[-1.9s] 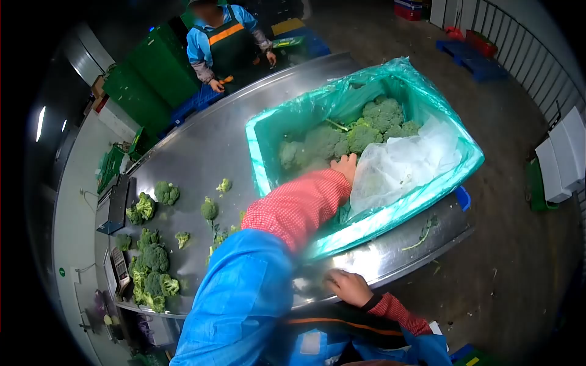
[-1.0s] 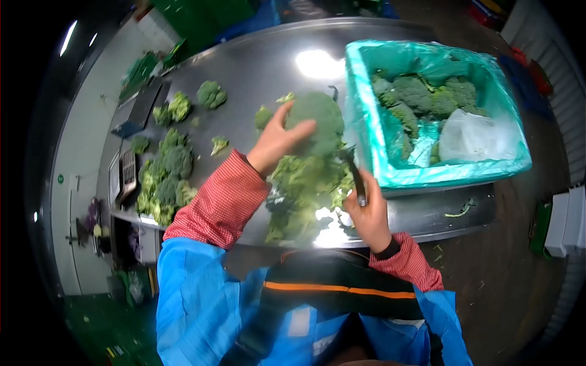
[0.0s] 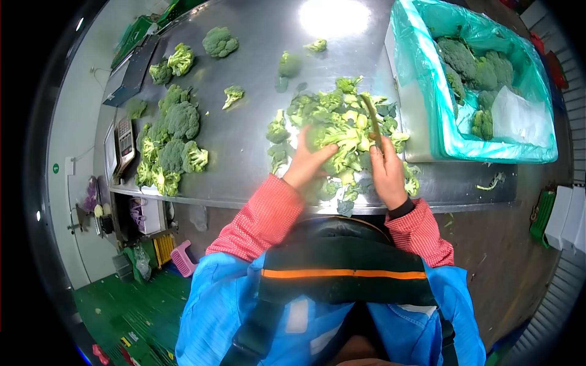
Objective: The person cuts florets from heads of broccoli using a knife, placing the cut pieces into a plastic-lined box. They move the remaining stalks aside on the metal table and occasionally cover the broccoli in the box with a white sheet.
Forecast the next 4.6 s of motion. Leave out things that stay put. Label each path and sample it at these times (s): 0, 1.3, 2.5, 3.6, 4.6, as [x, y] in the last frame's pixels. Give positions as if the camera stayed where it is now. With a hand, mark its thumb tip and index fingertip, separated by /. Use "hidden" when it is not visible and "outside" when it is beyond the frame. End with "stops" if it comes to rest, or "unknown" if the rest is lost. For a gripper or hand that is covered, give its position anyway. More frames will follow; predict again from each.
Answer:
curved knife with wooden handle: [374, 124] [348, 161] hidden [343, 131] [368, 146]
small broccoli head: [337, 139] [304, 141] [283, 137] [319, 138] [263, 134]
left hand: [336, 146]/[312, 127] [305, 138]/[300, 115] [281, 150]/[270, 113] [323, 168]/[305, 118] [257, 149]/[239, 116]
right hand: [371, 149]/[373, 138] [383, 167]/[381, 164] [353, 175]/[358, 171] [341, 162]/[347, 144] [372, 161]/[373, 158]

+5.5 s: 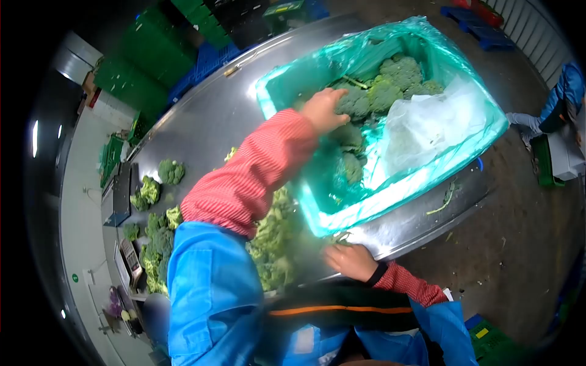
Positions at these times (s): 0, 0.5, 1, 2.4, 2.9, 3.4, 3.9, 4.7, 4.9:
curved knife with wooden handle: hidden hidden hidden hidden [277, 220] [264, 220] [256, 250] [281, 225] [261, 232]
large broccoli head: [351, 102] [355, 102] [317, 76] [254, 238] [260, 258] [244, 243] [230, 241] [227, 244] [223, 243]
left hand: [345, 119]/[345, 88] [353, 121]/[354, 87] [322, 86]/[300, 53] [254, 255]/[234, 229] [256, 272]/[246, 249] [253, 262]/[225, 232] [231, 252]/[213, 226] [222, 258]/[205, 235] [219, 257]/[202, 233]
right hand: [329, 259]/[330, 253] [359, 249]/[363, 245] [344, 263]/[345, 257] [290, 230]/[294, 228] [282, 238]/[286, 241] [265, 241]/[268, 239] [278, 254]/[279, 254] [288, 241]/[288, 243] [272, 248]/[274, 245]

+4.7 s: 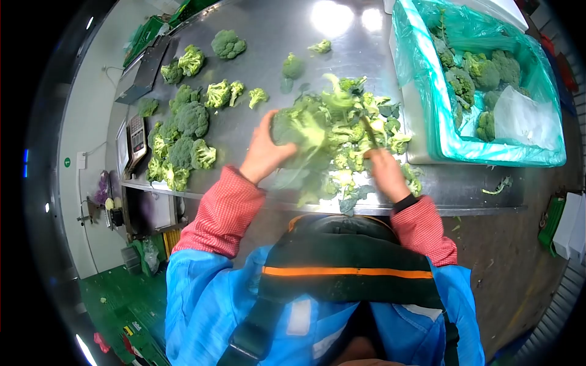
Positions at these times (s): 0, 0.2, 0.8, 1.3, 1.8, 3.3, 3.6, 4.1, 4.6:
curved knife with wooden handle: [369, 134] [360, 130] hidden hidden [384, 123] hidden [347, 148] [351, 138] [342, 161]
large broccoli head: [300, 130] [298, 126] [305, 136] [308, 142] [339, 129] [294, 122] [301, 124] [288, 140] [287, 136]
left hand: [288, 145]/[272, 112] [286, 143]/[271, 107] [292, 155]/[280, 116] [291, 161]/[287, 124] [273, 115]/[305, 119] [294, 142]/[274, 109] [293, 146]/[278, 111] [281, 157]/[265, 120] [287, 150]/[265, 116]
right hand: [372, 154]/[366, 156] [368, 151]/[366, 150] [363, 160]/[368, 159] [339, 172]/[341, 147] [375, 131]/[373, 140] [362, 166]/[366, 165] [371, 155]/[376, 158] [362, 160]/[364, 158] [357, 171]/[357, 168]

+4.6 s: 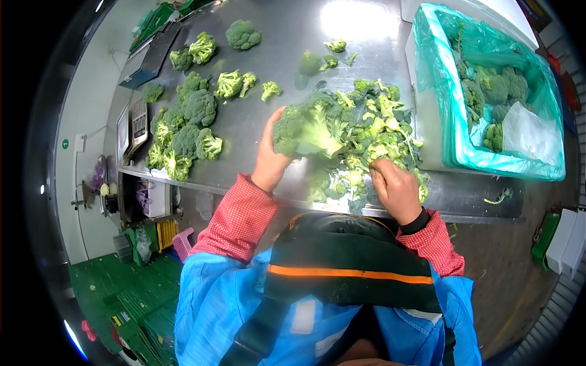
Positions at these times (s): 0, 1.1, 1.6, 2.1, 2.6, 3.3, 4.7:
curved knife with wooden handle: [361, 160] [401, 130] [392, 123] [396, 119] hidden hidden [364, 169]
large broccoli head: [306, 131] [352, 148] [341, 150] [339, 146] [343, 152] [314, 148] [334, 156]
left hand: [306, 145]/[285, 108] [311, 164]/[291, 122] [321, 158]/[318, 126] [317, 151]/[319, 127] [322, 153]/[321, 131] [282, 135]/[314, 129] [313, 133]/[331, 140]
right hand: [374, 171]/[375, 168] [387, 147]/[389, 154] [368, 153]/[374, 150] [374, 145]/[374, 140] [357, 159]/[378, 126] [383, 175]/[384, 172] [372, 183]/[373, 188]

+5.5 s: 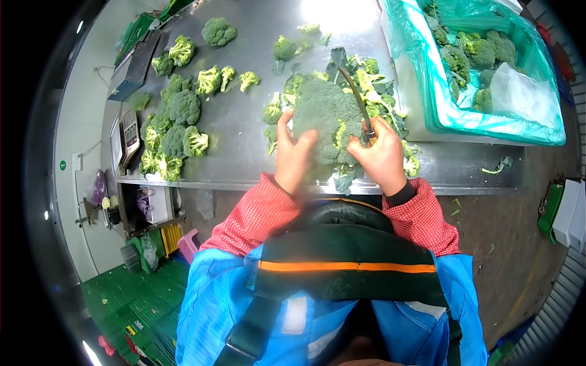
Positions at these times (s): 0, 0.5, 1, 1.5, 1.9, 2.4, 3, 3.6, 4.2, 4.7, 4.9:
curved knife with wooden handle: [360, 103] [367, 110] [357, 103] [365, 107] [420, 111] hidden hidden hidden [398, 112] hidden hidden
large broccoli head: [328, 121] [327, 130] [317, 119] [321, 130] [225, 119] [225, 98] stops
leafy broccoli head: [455, 63] [455, 63] [455, 63] [455, 63] [455, 63] [455, 63] [465, 69] [468, 19] [339, 91] [334, 116] [284, 96]
left hand: [312, 131]/[297, 112] [304, 137]/[296, 119] [301, 133]/[288, 108] [292, 132]/[296, 118] [209, 133]/[223, 121] [212, 107]/[190, 105] [467, 66]/[479, 57] [476, 18]/outside [323, 71]/[334, 75] [329, 115]/[321, 97] [271, 102]/[270, 81]
right hand: [350, 139]/[365, 130] [357, 141]/[359, 140] [338, 133]/[347, 132] [346, 135]/[355, 136] [398, 134]/[398, 137] [352, 146]/[363, 127] [421, 167]/[422, 156] [427, 177]/[429, 167] [403, 142]/[401, 130] [381, 131]/[382, 131] [402, 143]/[406, 143]

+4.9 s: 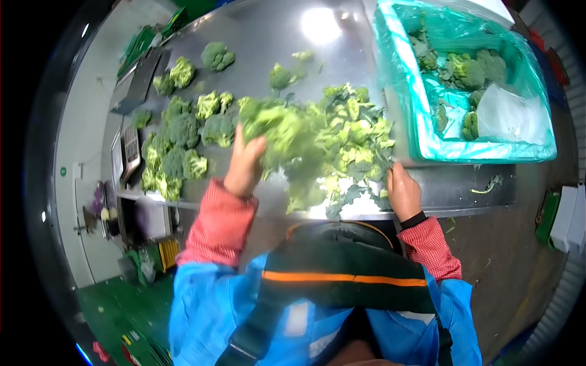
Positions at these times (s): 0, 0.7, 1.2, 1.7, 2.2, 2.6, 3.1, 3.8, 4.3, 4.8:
curved knife with wooden handle: hidden hidden hidden [351, 130] [358, 120] [333, 129] [372, 143] [363, 176] hidden hidden
leafy broccoli head: [277, 130] [302, 151] [305, 159] [310, 162] [336, 146] [294, 148] [256, 152] hidden hidden hidden
dark green broccoli head: [441, 118] [441, 118] [441, 118] [441, 118] [441, 118] [441, 118] [441, 118] [441, 118] [452, 121] [425, 15]
left hand: [263, 140]/[264, 117] [287, 139]/[295, 124] [289, 127]/[302, 133] [287, 132]/[313, 148] [296, 139]/[306, 143] [294, 154]/[280, 127] [258, 159]/[243, 133] [449, 103]/[467, 86] [433, 123]/[441, 109] [426, 4]/outside
right hand: [389, 172]/[393, 172] [375, 150]/[378, 151] [331, 172]/[345, 151] [336, 162]/[353, 133] [362, 137]/[355, 149] [336, 155]/[339, 162] [367, 161]/[371, 162] [380, 190]/[384, 186] [419, 189]/[424, 186] [403, 194]/[405, 188]

